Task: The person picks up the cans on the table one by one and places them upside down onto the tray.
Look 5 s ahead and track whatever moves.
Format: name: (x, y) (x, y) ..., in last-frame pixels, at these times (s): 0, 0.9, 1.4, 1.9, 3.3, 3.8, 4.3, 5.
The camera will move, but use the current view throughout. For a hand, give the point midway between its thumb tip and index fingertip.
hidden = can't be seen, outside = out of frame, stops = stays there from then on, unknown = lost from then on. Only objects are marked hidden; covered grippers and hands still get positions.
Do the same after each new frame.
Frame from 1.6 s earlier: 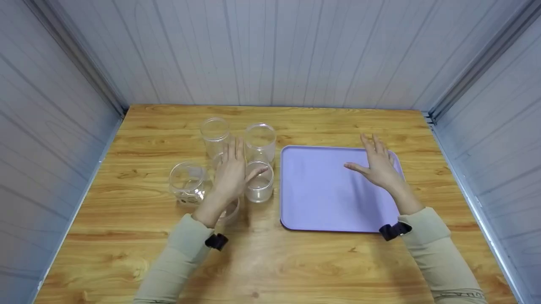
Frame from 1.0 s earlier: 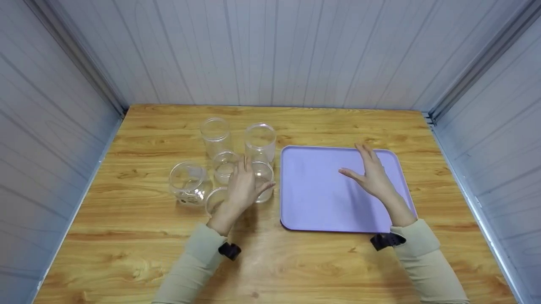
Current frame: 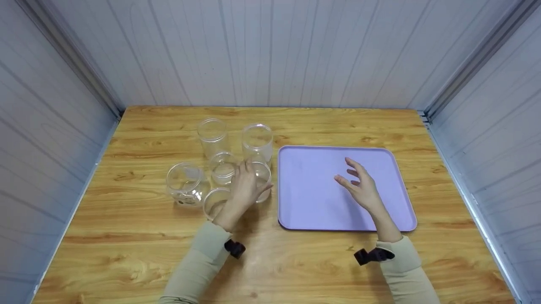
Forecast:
medium frosted clear plastic can: (258, 182) (265, 182) (277, 184) (288, 189) (298, 192) (300, 184) (303, 173) (305, 165)
left hand: (258, 170) (260, 174) (267, 177) (273, 183) (277, 189) (270, 187) (257, 188) (242, 192)
right hand: (338, 166) (323, 175) (316, 177) (313, 179) (312, 178) (313, 170) (309, 160) (303, 153)

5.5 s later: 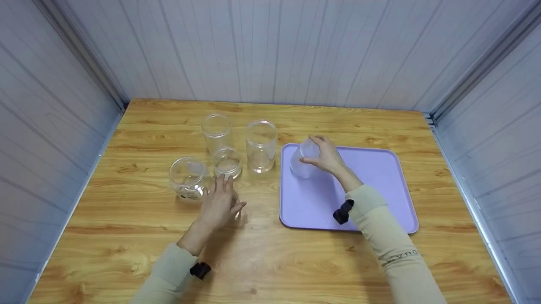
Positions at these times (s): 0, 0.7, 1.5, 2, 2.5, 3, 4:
short clear plastic can: (222, 203) (222, 203) (224, 203) (229, 201) (235, 198) (245, 193) (260, 187)
left hand: (236, 188) (232, 193) (233, 194) (236, 192) (240, 189) (245, 182) (251, 176)
right hand: (302, 145) (296, 142) (294, 142) (295, 142) (299, 142) (306, 144) (308, 159)

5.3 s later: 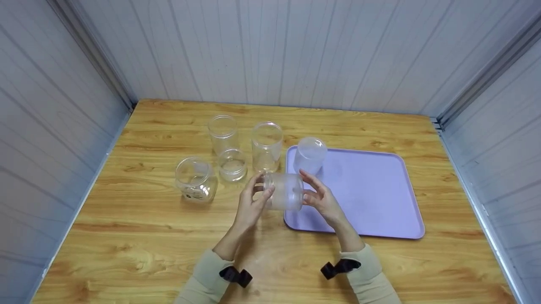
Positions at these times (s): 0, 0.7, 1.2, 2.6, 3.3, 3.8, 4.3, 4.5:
short clear plastic can: (281, 191) (288, 193) (287, 194) (310, 190) (327, 183) (338, 175) (345, 169) (347, 166)
left hand: (266, 178) (271, 180) (272, 181) (273, 167) (267, 159) (269, 153) (271, 142) (272, 139)
right hand: (299, 181) (296, 185) (295, 184) (312, 181) (324, 175) (335, 165) (341, 157) (342, 154)

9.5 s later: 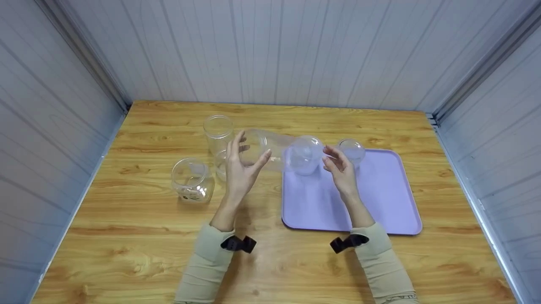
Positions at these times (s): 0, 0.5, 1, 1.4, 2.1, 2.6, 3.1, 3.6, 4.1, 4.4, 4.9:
tall clear plastic can: (276, 151) (285, 156) (291, 161) (295, 165) (297, 167) (305, 169) (310, 173) (326, 176) (344, 180) (357, 181) (373, 179)
left hand: (254, 139) (258, 145) (263, 150) (266, 152) (264, 154) (259, 157) (250, 160) (239, 159) (228, 160) (221, 159) (209, 162)
right hand: (323, 151) (324, 150) (323, 154) (324, 156) (322, 157) (328, 159) (330, 163) (330, 164) (346, 164) (356, 164) (372, 162)

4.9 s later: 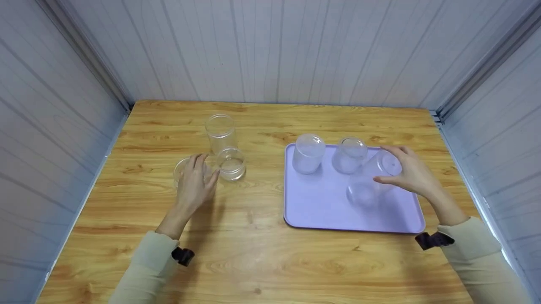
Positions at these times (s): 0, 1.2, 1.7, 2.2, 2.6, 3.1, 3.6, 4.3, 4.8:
tall clear plastic can: (375, 177) (394, 162) (396, 157) stops
wide clear plastic can: (194, 179) (194, 179) (194, 179) (195, 180) (195, 180) (196, 182) (201, 185) (215, 185) (229, 183)
left hand: (211, 161) (202, 163) (201, 163) (198, 162) (197, 163) (197, 164) (201, 167) (214, 169) (227, 167)
right hand: (374, 160) (393, 146) (394, 139) (393, 136) (394, 136) (394, 136) (392, 135) (382, 138) (370, 143)

